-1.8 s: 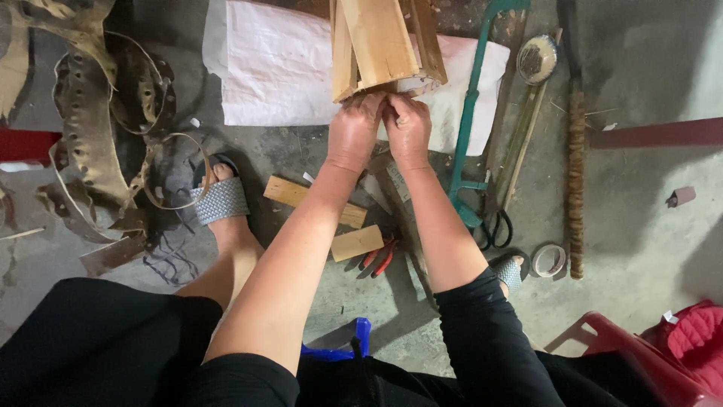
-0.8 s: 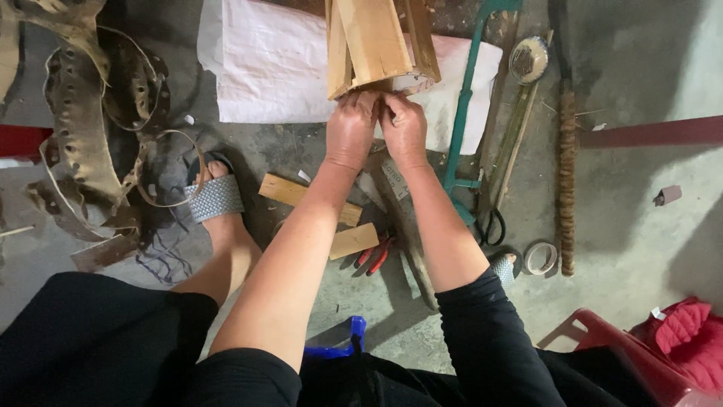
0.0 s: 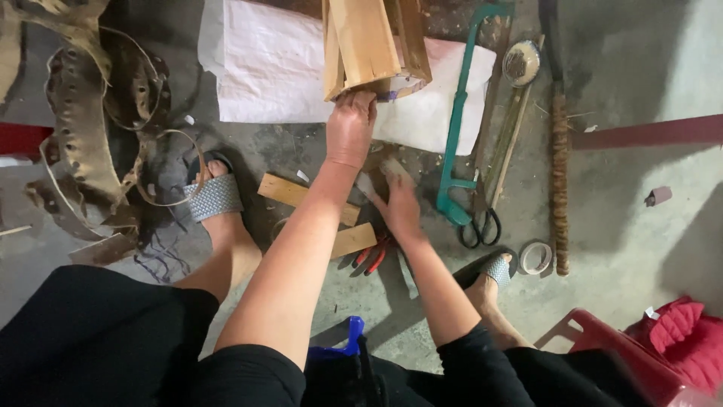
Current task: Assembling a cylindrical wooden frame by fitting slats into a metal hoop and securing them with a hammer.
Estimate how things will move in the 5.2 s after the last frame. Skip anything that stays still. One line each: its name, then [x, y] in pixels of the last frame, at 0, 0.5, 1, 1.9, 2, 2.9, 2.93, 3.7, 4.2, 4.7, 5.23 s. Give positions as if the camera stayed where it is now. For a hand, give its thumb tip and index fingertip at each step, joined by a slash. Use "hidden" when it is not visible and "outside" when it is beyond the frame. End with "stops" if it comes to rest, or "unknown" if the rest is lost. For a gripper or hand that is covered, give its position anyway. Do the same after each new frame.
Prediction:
claw hammer with wooden handle: [403, 226] [411, 232] [409, 193] [410, 193] [408, 193] [412, 191] [412, 190] [402, 185] [402, 188] [408, 187] [407, 183]
left hand: [373, 100]/[371, 95] [374, 101]/[370, 97] [372, 103]/[369, 101] [374, 104]/[369, 103] [375, 104]/[369, 104] [370, 100]/[366, 104] [367, 103]/[363, 105] [358, 100]/[361, 105] stops
right hand: [374, 193]/[389, 175] [395, 187]/[412, 168] [389, 144]/[405, 125] [389, 133]/[400, 127] [383, 134]/[398, 132] [386, 129]/[404, 114] [386, 128]/[404, 115] [389, 131]/[402, 115] [383, 128]/[397, 129] [391, 126]/[403, 138] [382, 125]/[400, 120]

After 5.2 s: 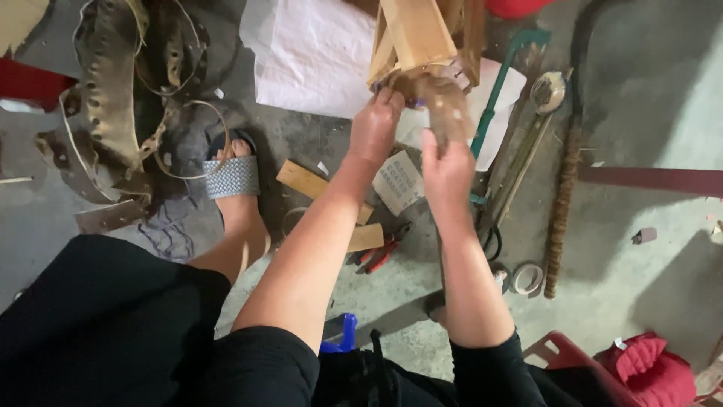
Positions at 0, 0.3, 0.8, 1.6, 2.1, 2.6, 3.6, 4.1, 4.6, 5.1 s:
wooden slat frame with hoop: [425, 47] [424, 48] [426, 47] [428, 43] [430, 41] [435, 45] [430, 39] [435, 44] outside [617, 1]
claw hammer with wooden handle: [445, 192] [447, 193] [452, 193] [452, 191] [433, 232] [408, 248] [405, 255] stops
left hand: [393, 99]/[394, 104] [392, 99]/[394, 105] [392, 101]/[394, 107] [394, 101]/[393, 110] [400, 111]/[400, 114] [392, 111]/[393, 125] [398, 81]/[394, 89] [412, 86]/[406, 77] [417, 68]/[417, 1] [449, 133]/[530, 37]
right hand: [421, 131]/[436, 128] [425, 130]/[440, 128] [426, 129]/[440, 132] [426, 130]/[441, 130] [420, 191]/[437, 181] [394, 191]/[411, 191] [478, 62]/[495, 22] [500, 71]/[510, 20] [551, 124]/[636, 70] [629, 134]/[585, 91]

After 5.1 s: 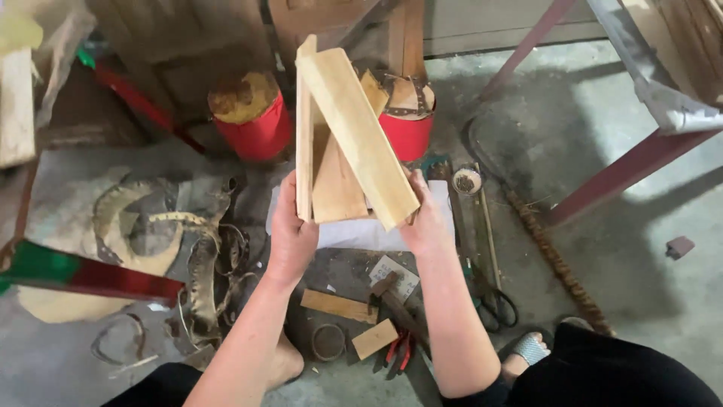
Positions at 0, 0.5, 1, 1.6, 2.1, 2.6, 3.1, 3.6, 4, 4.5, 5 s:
wooden slat frame with hoop: [350, 141] [370, 130] [376, 137] [333, 170] [298, 211] [297, 220] [352, 185] [461, 190] [416, 174] [369, 193] [335, 224]
left hand: [310, 203]/[306, 164] [329, 171]/[335, 113] [342, 171]/[346, 119] [297, 181]/[304, 135] [254, 232]/[257, 178] [236, 262]/[251, 183] [312, 253]/[284, 176] [116, 336]/[101, 296] [214, 328]/[210, 303] [278, 198]/[286, 189] [301, 217]/[323, 222]
right hand: [424, 174]/[404, 168] [417, 172]/[405, 156] [425, 173]/[403, 172] [341, 216]/[351, 184] [335, 224]/[331, 199] [339, 224]/[325, 206] [383, 211]/[354, 207] [481, 181]/[454, 158] [409, 193]/[386, 190] [373, 217]/[365, 203] [362, 258]/[376, 230]

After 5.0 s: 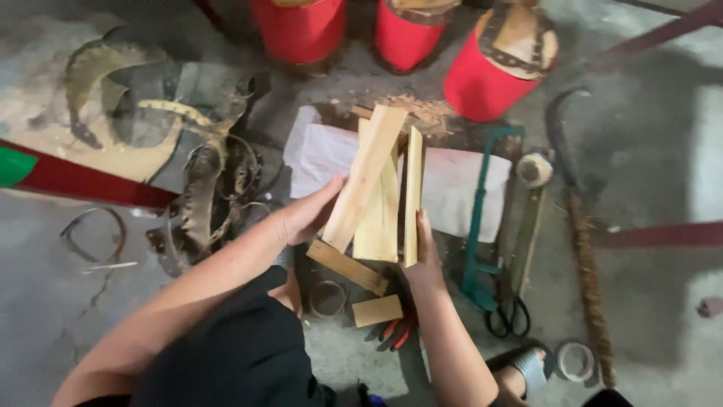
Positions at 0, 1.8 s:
wooden slat frame with hoop: [376, 187] [241, 177]
left hand: [344, 175]/[364, 182] [292, 261]/[302, 255]
right hand: [392, 233]/[416, 202] [531, 263]/[536, 260]

